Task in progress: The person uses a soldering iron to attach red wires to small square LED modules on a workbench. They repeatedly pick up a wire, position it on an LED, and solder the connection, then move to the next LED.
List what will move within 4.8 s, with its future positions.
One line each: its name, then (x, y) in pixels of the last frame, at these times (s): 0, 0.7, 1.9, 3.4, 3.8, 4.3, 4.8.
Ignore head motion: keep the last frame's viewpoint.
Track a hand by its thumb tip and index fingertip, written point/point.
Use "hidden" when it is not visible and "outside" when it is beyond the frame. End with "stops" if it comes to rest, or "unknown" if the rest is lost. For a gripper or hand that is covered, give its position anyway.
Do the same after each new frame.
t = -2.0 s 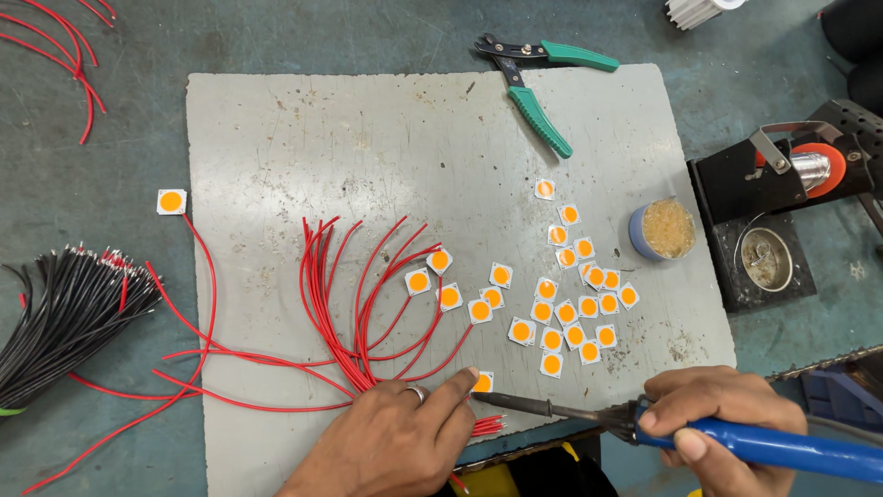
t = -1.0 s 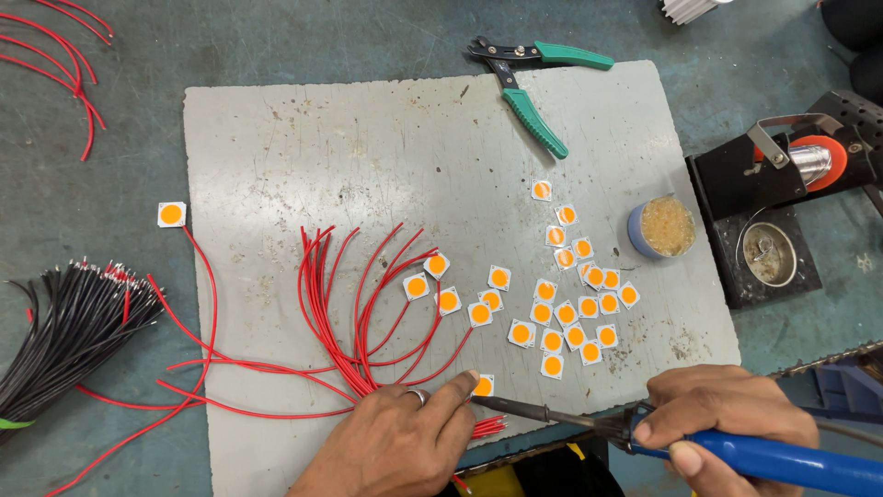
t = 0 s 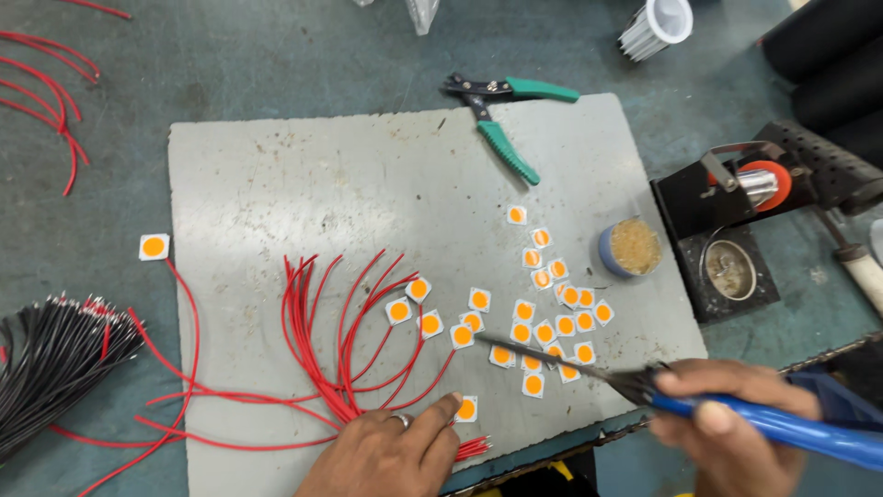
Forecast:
blue soldering iron: (669, 399) (540, 356) (502, 380) (644, 457) (665, 459) (648, 380) (541, 364)
handful of red wires: (337, 400) (296, 371) (325, 384) (341, 395) (343, 393) (339, 383) (290, 356)
square LED module: (465, 409) (449, 352) (469, 362) (469, 362) (469, 362) (469, 362) (440, 320)
square LED module: hidden (500, 371) (465, 402) (469, 400) (468, 401) (469, 397) (468, 315)
square LED module: (502, 355) (502, 355) (502, 355) (502, 355) (502, 355) (502, 355) (493, 387)
LED module with red wire: (430, 324) (424, 312) (442, 277) (442, 277) (442, 277) (442, 277) (427, 260)
LED module with red wire: (462, 335) (431, 331) (435, 322) (435, 322) (435, 322) (435, 322) (423, 304)
left hand: (431, 456)/(427, 435) (403, 404)/(407, 369) (424, 469)/(428, 430) (432, 447)/(422, 434) (435, 444)/(422, 437) (431, 434)/(422, 428) (418, 367)/(413, 344)
right hand: (697, 412)/(678, 385) (509, 389)/(511, 371) (468, 413)/(491, 395) (643, 464)/(628, 444) (669, 458)/(653, 435) (682, 397)/(660, 361) (511, 390)/(525, 382)

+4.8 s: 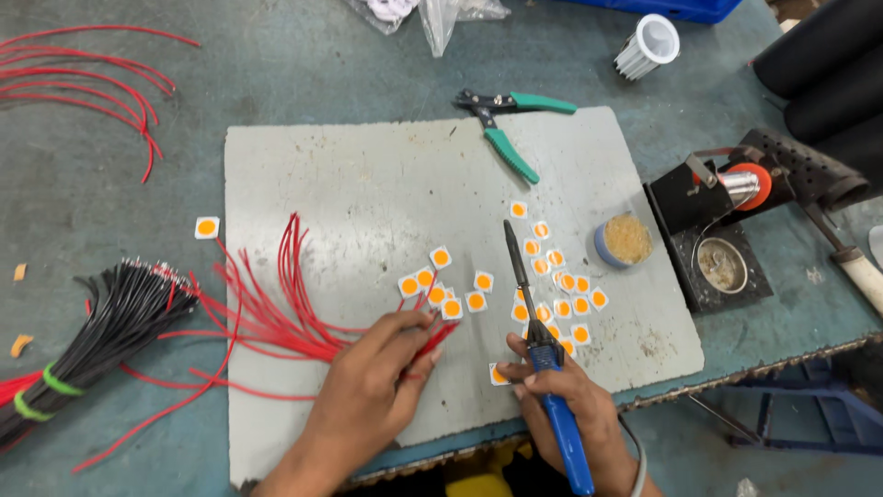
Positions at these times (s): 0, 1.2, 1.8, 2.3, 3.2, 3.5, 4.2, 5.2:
blue soldering iron: (546, 362) (525, 315) (527, 292) (532, 331) (527, 370) (526, 371) (531, 376) (651, 456)
handful of red wires: (315, 342) (335, 308) (337, 288) (346, 323) (344, 353) (342, 354) (352, 372) (360, 386)
square LED module: (451, 308) (476, 296) stops
square LED module: (476, 301) (484, 284) stops
square LED module: (499, 374) (482, 347) (480, 325) (482, 356) (478, 389) (475, 387) (476, 398) (482, 402)
LED module with red wire: (436, 294) (455, 304) stops
left hand: (430, 359)/(426, 337) (440, 352)/(438, 337) (437, 330)/(437, 316) (444, 382)/(443, 363) (440, 411)/(436, 394) (435, 416)/(433, 392) (437, 444)/(432, 428) (437, 447)/(440, 423)
right hand: (519, 387)/(531, 377) (488, 359)/(513, 333) (488, 335)/(513, 307) (492, 364)/(517, 343) (487, 400)/(513, 384) (486, 403)/(512, 387) (491, 414)/(517, 397) (660, 472)/(642, 446)

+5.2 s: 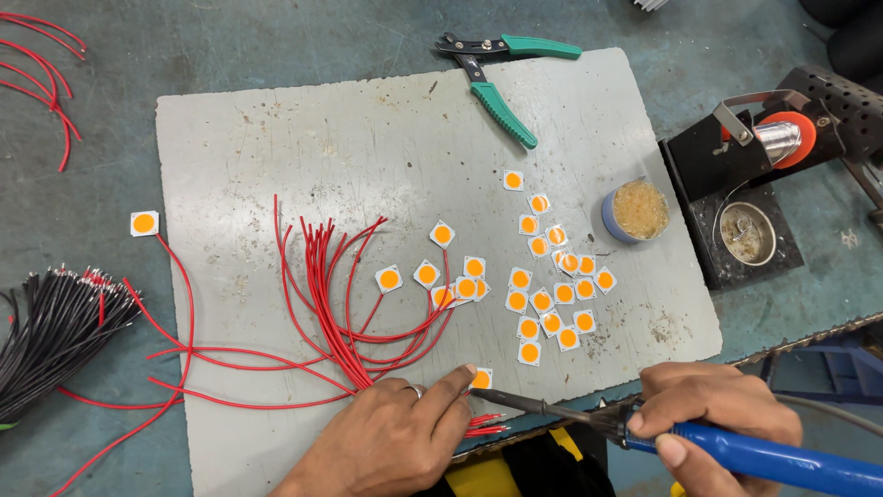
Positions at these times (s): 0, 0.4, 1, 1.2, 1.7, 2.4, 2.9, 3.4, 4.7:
blue soldering iron: (660, 435) (663, 447) (655, 438) (652, 438) (663, 428) (665, 361) (561, 367) (555, 357) (668, 420)
handful of red wires: (352, 367) (353, 369) (354, 370) (354, 370) (355, 369) (305, 346) (306, 348) (331, 364) (355, 374)
square LED module: (480, 378) (480, 379) (482, 379) (482, 378) (480, 379) (448, 324) (449, 272) stops
square LED module: (528, 353) (528, 353) (528, 353) (528, 353) (528, 353) (528, 353) (528, 353) (516, 379) (481, 392)
left hand: (435, 425)/(437, 401) (437, 425)/(439, 401) (439, 428)/(442, 401) (438, 431)/(441, 402) (439, 428)/(437, 406) (424, 383)/(428, 341) (426, 385)/(428, 362) (433, 427)/(453, 393) (441, 444)/(433, 427)
right hand: (669, 452)/(650, 424) (660, 454)/(650, 433) (656, 449)/(646, 430) (653, 448)/(640, 429) (668, 443)/(653, 417) (699, 393)/(662, 343) (522, 382)/(545, 373) (500, 394)/(538, 375) (722, 443)/(682, 393)

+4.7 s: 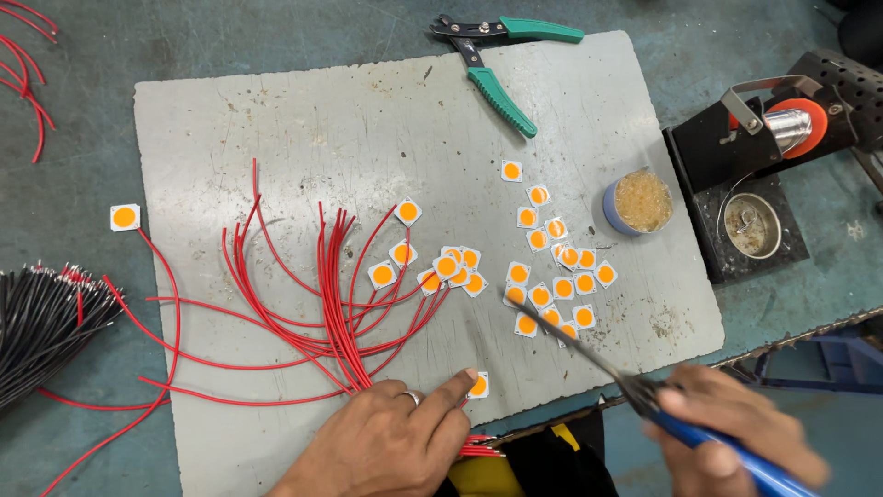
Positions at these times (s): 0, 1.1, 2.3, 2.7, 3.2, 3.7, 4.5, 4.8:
blue soldering iron: (666, 414) (674, 464) (687, 448) (633, 340) (571, 340) (550, 344) (521, 365) (545, 368)
handful of red wires: (350, 367) (351, 369) (351, 366) (346, 365) (300, 343) (312, 349) (346, 364) (348, 369)
square LED module: (477, 385) (476, 383) (477, 383) (472, 383) (438, 303) (429, 255) stops
square LED module: (526, 324) (526, 324) (526, 324) (526, 324) (518, 351) (507, 360) (478, 381) (478, 380)
left hand: (438, 436)/(429, 420) (442, 426)/(429, 418) (443, 424)/(431, 417) (433, 414)/(420, 416) (418, 373)/(414, 340) (433, 396)/(444, 372) (440, 424)/(432, 411) (447, 431)/(433, 418)
right hand: (722, 439)/(681, 387) (672, 470)/(655, 449) (697, 454)/(683, 433) (614, 388)/(611, 349) (534, 364)/(552, 355) (520, 369)/(535, 358) (489, 388)/(510, 378) (515, 392)/(530, 380)

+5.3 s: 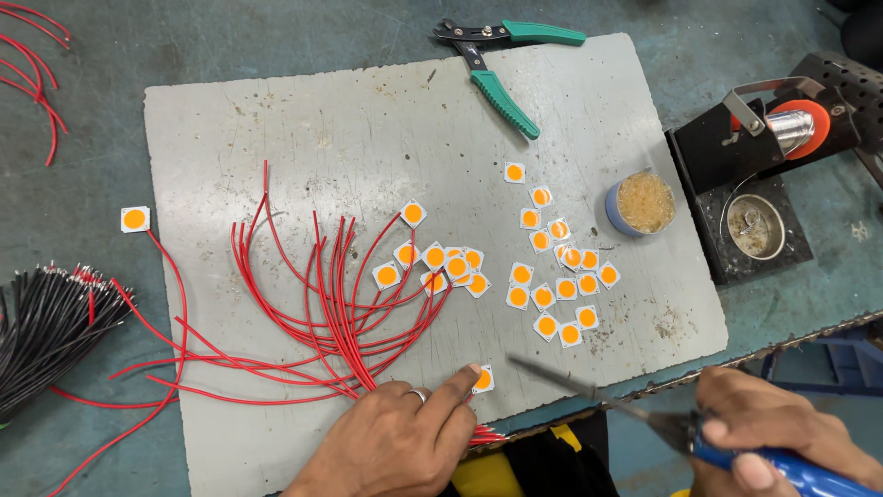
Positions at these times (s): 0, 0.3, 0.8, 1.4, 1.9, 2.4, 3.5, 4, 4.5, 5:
blue soldering iron: (717, 449) (673, 455) (651, 460) (655, 458) (649, 453) (654, 452) (648, 446) (661, 445) (649, 445) (691, 402)
handful of red wires: (356, 367) (358, 367) (354, 370) (352, 370) (347, 371) (346, 374) stops
left hand: (450, 428)/(435, 421) (448, 424)/(437, 412) (443, 426)/(437, 410) (448, 423)/(439, 409) (451, 426)/(442, 404) (457, 431)/(444, 409) (457, 428)/(440, 414) (457, 432)/(436, 416) (455, 423)/(442, 408) (453, 422)/(434, 414)
right hand: (739, 449)/(717, 416) (673, 465)/(663, 439) (643, 473)/(641, 445) (647, 464)/(643, 438) (646, 462)/(639, 437) (653, 461)/(643, 436) (647, 456)/(639, 432) (665, 453)/(655, 429) (650, 454)/(639, 430) (718, 416)/(700, 374)

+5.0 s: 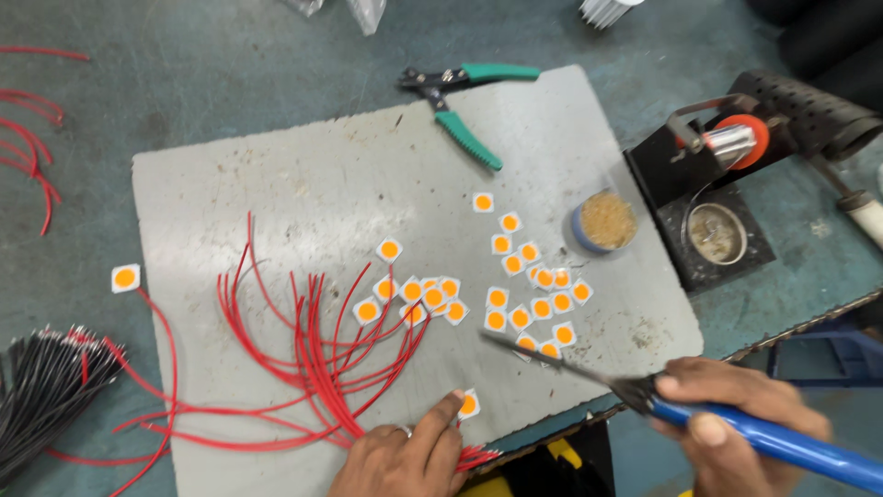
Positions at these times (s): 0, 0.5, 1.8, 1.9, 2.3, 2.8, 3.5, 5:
blue soldering iron: (676, 409) (561, 353) (501, 396) (518, 373) (548, 350) (560, 339) (527, 371) (653, 445)
handful of red wires: (337, 411) (300, 421) (253, 402) (217, 400) (285, 408) (283, 401) (311, 405) (345, 400)
square LED module: (468, 405) (427, 330) hidden hidden hidden hidden hidden hidden
square LED module: (526, 345) (508, 363) (489, 368) (489, 368) (489, 368) (489, 368) (479, 399) (474, 405)
LED module with red wire: (367, 311) (367, 311) (320, 251) (254, 253) (268, 259) stops
LED module with red wire: (385, 289) (385, 289) (346, 270) (303, 262) (321, 258) stops
left hand: (453, 449)/(433, 443) (443, 430)/(429, 383) (404, 362)/(395, 340) (376, 358)/(364, 330) (432, 432)/(421, 406) (422, 423)/(415, 411) (444, 446)/(435, 428) (443, 452)/(432, 442)
right hand: (702, 421)/(683, 380) (547, 383)/(543, 362) (419, 447)/(487, 421) (436, 438)/(506, 396) (462, 420)/(539, 371) (497, 382)/(541, 353) (492, 410)/(514, 391) (658, 465)/(643, 437)

